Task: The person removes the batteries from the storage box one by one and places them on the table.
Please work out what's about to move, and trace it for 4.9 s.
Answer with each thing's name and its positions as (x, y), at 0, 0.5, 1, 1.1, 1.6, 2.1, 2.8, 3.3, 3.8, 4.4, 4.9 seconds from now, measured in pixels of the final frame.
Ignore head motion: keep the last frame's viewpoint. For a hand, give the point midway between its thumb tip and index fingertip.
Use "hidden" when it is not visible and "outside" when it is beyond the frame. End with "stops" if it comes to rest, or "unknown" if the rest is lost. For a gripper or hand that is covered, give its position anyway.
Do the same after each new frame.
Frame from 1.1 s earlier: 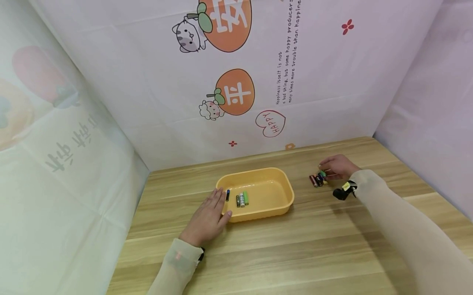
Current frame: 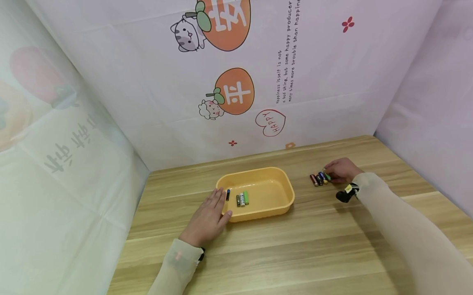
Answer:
right hand: (329, 170) (329, 170) (330, 171) (330, 171) (329, 172) (329, 172) (330, 172) (330, 172) (330, 169) (323, 164) (313, 163)

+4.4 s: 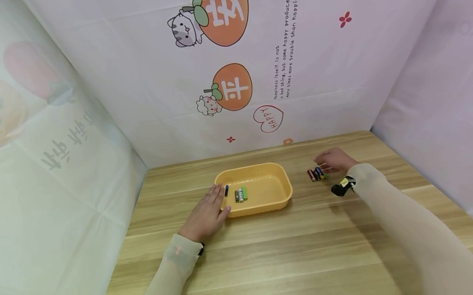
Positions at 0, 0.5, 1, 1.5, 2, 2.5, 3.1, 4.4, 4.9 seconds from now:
right hand: (320, 159) (311, 159) (300, 160) (291, 161) (283, 162) (276, 164) (268, 168) (257, 177) (254, 182)

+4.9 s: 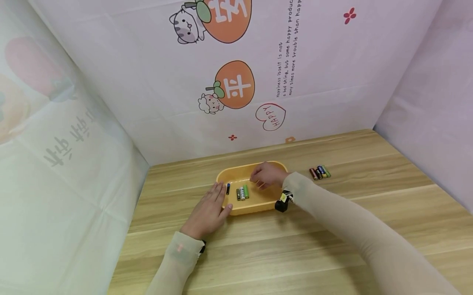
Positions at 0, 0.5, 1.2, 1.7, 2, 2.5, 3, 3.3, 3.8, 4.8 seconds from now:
bright green battery: (246, 192) (246, 192) (247, 193) (247, 193) (251, 193) (253, 192) (249, 187) (248, 186) (251, 184) (260, 181)
right hand: (256, 180) (252, 186) (249, 187) (250, 190) (253, 190) (254, 191) (250, 184) (250, 182) (252, 181) (261, 178)

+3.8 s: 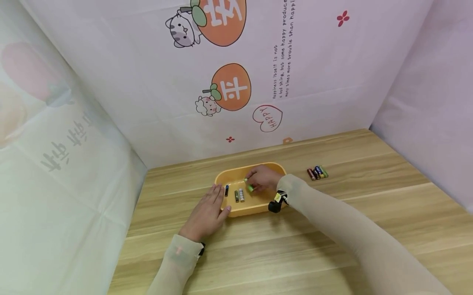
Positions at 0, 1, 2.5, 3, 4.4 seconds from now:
bright green battery: (249, 185) (257, 182) (274, 179) (282, 175) (304, 172)
right hand: (250, 182) (258, 179) (275, 174) (282, 170) (305, 166)

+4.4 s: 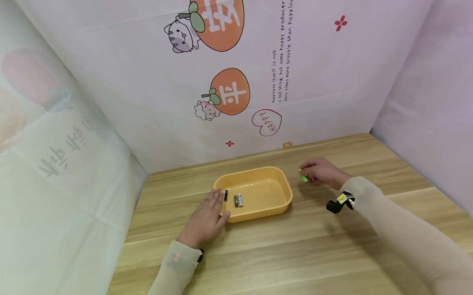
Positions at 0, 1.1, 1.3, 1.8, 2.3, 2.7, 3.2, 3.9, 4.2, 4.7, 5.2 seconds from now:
bright green battery: (304, 176) (320, 173) (323, 172) (325, 172) stops
right hand: (304, 170) (322, 166) (324, 166) (327, 166) (328, 167) (329, 167) stops

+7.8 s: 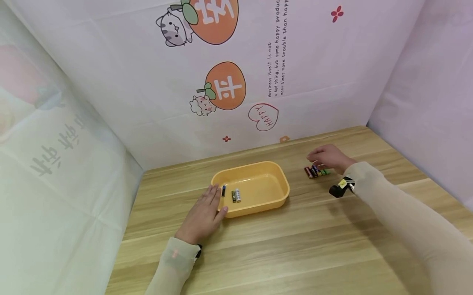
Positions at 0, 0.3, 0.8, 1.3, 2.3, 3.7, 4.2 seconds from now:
right hand: (312, 156) (306, 156) (297, 158) (284, 161) (266, 167) (248, 178) (242, 183)

